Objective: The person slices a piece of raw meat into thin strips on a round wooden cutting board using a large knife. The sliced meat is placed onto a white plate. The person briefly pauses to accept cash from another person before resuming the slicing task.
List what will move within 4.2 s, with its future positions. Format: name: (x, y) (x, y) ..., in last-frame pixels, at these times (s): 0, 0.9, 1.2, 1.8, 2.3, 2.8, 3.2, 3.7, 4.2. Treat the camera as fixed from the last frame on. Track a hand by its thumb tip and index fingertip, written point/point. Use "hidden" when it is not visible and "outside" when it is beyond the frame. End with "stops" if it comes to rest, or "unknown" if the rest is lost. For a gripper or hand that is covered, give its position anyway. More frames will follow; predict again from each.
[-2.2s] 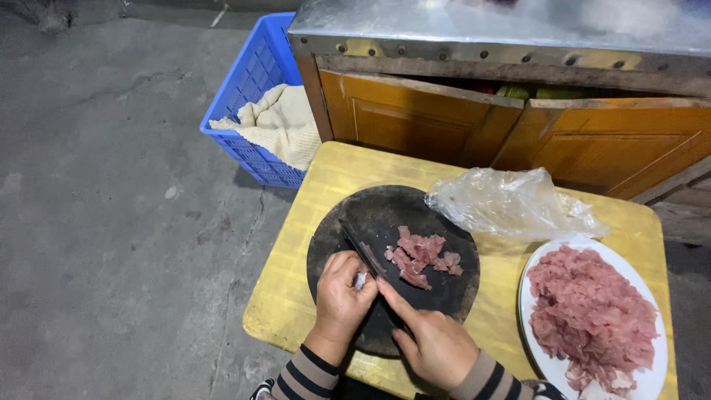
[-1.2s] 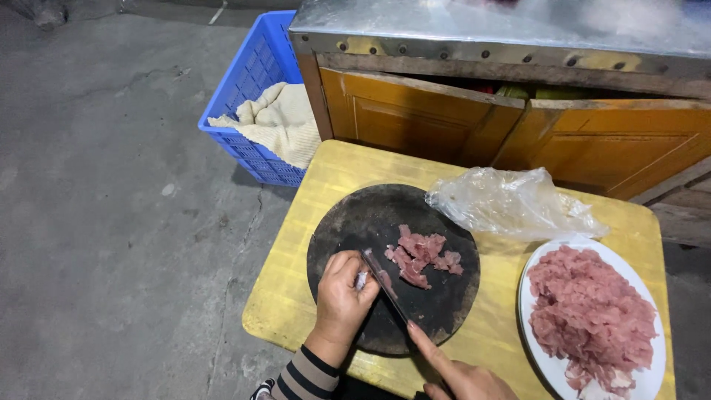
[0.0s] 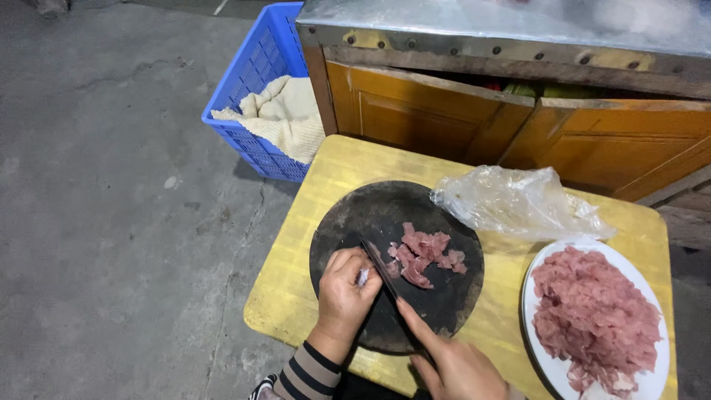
large dark kitchen knife: (389, 287) (383, 279) (408, 297) (410, 299) (381, 269) (375, 258) (405, 287) (378, 275) (371, 259)
right hand: (417, 362)/(401, 300) (410, 355)/(394, 292) (434, 376)/(418, 307) (443, 385)/(429, 317) (408, 343)/(392, 282) (398, 328)/(383, 271) (431, 367)/(419, 303) (403, 347)/(390, 286) (396, 330)/(381, 273)

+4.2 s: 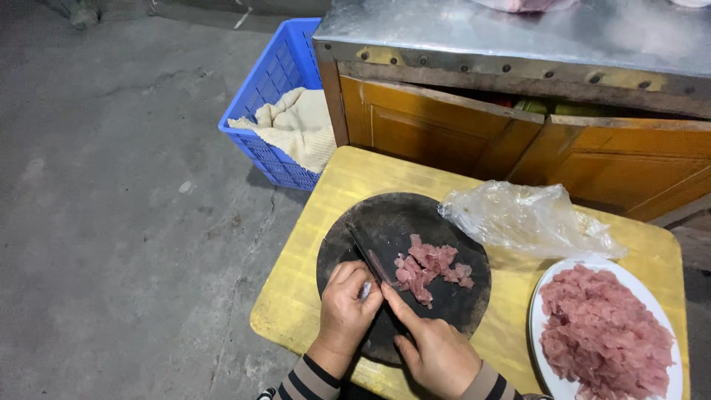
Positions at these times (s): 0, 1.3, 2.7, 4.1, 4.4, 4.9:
large dark kitchen knife: (377, 271) (388, 301) (401, 306) (392, 309) (378, 282) (395, 320)
right hand: (399, 344)/(385, 286) (414, 379)/(398, 314) (424, 380)/(412, 314) (412, 384)/(401, 318) (401, 358)/(389, 296) outside/(411, 338)

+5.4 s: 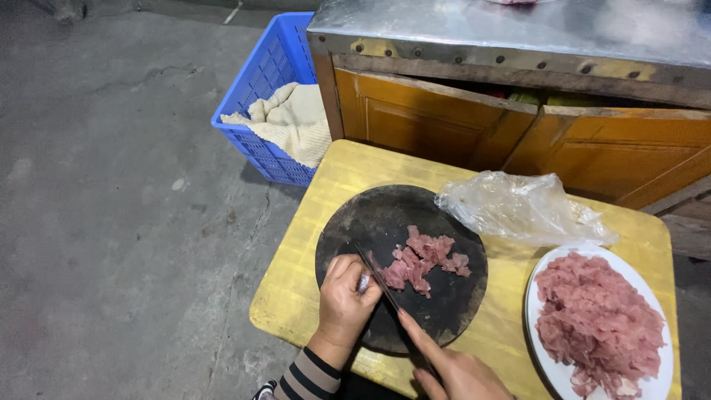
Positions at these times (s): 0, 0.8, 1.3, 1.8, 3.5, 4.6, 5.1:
large dark kitchen knife: (390, 296) (372, 266) (412, 287) (378, 278) hidden (508, 291) (482, 314)
small heap of raw meat slices: (423, 258) (423, 258) (423, 258) (423, 258) (410, 244) (451, 249) (441, 253)
left hand: (368, 279)/(365, 282) (369, 280)/(367, 284) (368, 281)/(370, 279) (370, 282)/(366, 282) (414, 240)/(406, 225) (445, 279)/(436, 237) (444, 270)/(445, 237)
right hand: (416, 373)/(400, 307) (396, 335)/(381, 280) (431, 367)/(420, 300) (404, 354)/(390, 293) unknown

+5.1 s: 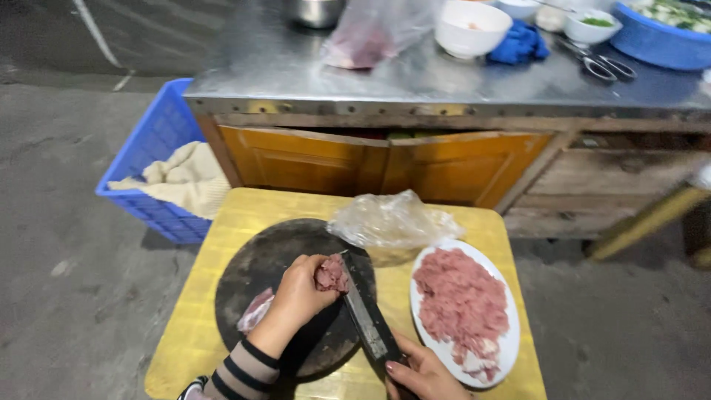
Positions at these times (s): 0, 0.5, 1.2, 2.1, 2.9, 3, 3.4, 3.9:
large dark kitchen knife: (370, 322) (507, 345) hidden (416, 312) (362, 314) (355, 313) (334, 325) (333, 330)
chunk of raw meat: (256, 311) (256, 311) (256, 311) (276, 310) (304, 295) (307, 292) (301, 303) (302, 302)
small heap of raw meat slices: (331, 276) (462, 281) hidden hidden hidden hidden hidden hidden
left hand: (336, 291)/(333, 261) (463, 287)/(467, 270) (468, 315)/(491, 279) (296, 314)/(281, 296) (312, 302)/(301, 278) (311, 298)/(307, 284) (308, 295)/(305, 296) (304, 295)/(301, 298)
right hand: (388, 367)/(375, 327) outside/(518, 356) unknown

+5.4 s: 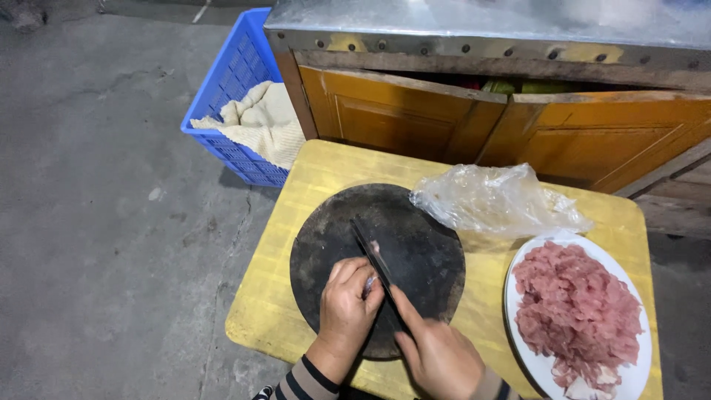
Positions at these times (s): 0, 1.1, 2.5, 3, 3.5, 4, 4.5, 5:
large dark kitchen knife: (381, 271) (393, 303) (392, 306) (382, 300) (389, 306) (395, 312) (377, 297) (372, 285)
left hand: (375, 279)/(375, 276) (370, 285)/(368, 281) (369, 291)/(366, 291) (367, 291)/(366, 289) (368, 288)/(369, 289) (369, 290)/(365, 293) stops
right hand: (398, 341)/(394, 287) (418, 380)/(405, 317) (417, 360)/(406, 332) (413, 378)/(396, 321) unknown

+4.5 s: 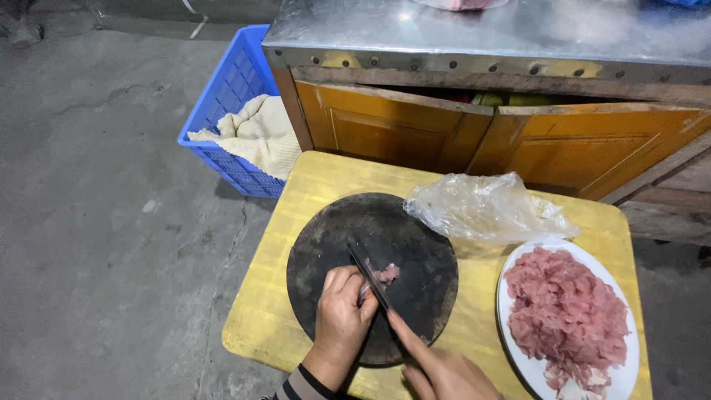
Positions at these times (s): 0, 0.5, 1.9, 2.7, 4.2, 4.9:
large dark kitchen knife: (378, 293) (373, 282) (379, 292) (371, 279) (369, 283) (392, 307)
right hand: (408, 372)/(392, 311) (399, 358)/(385, 299) (410, 370)/(393, 308) (399, 354)/(384, 296) (399, 358)/(384, 301) (420, 382)/(403, 327)

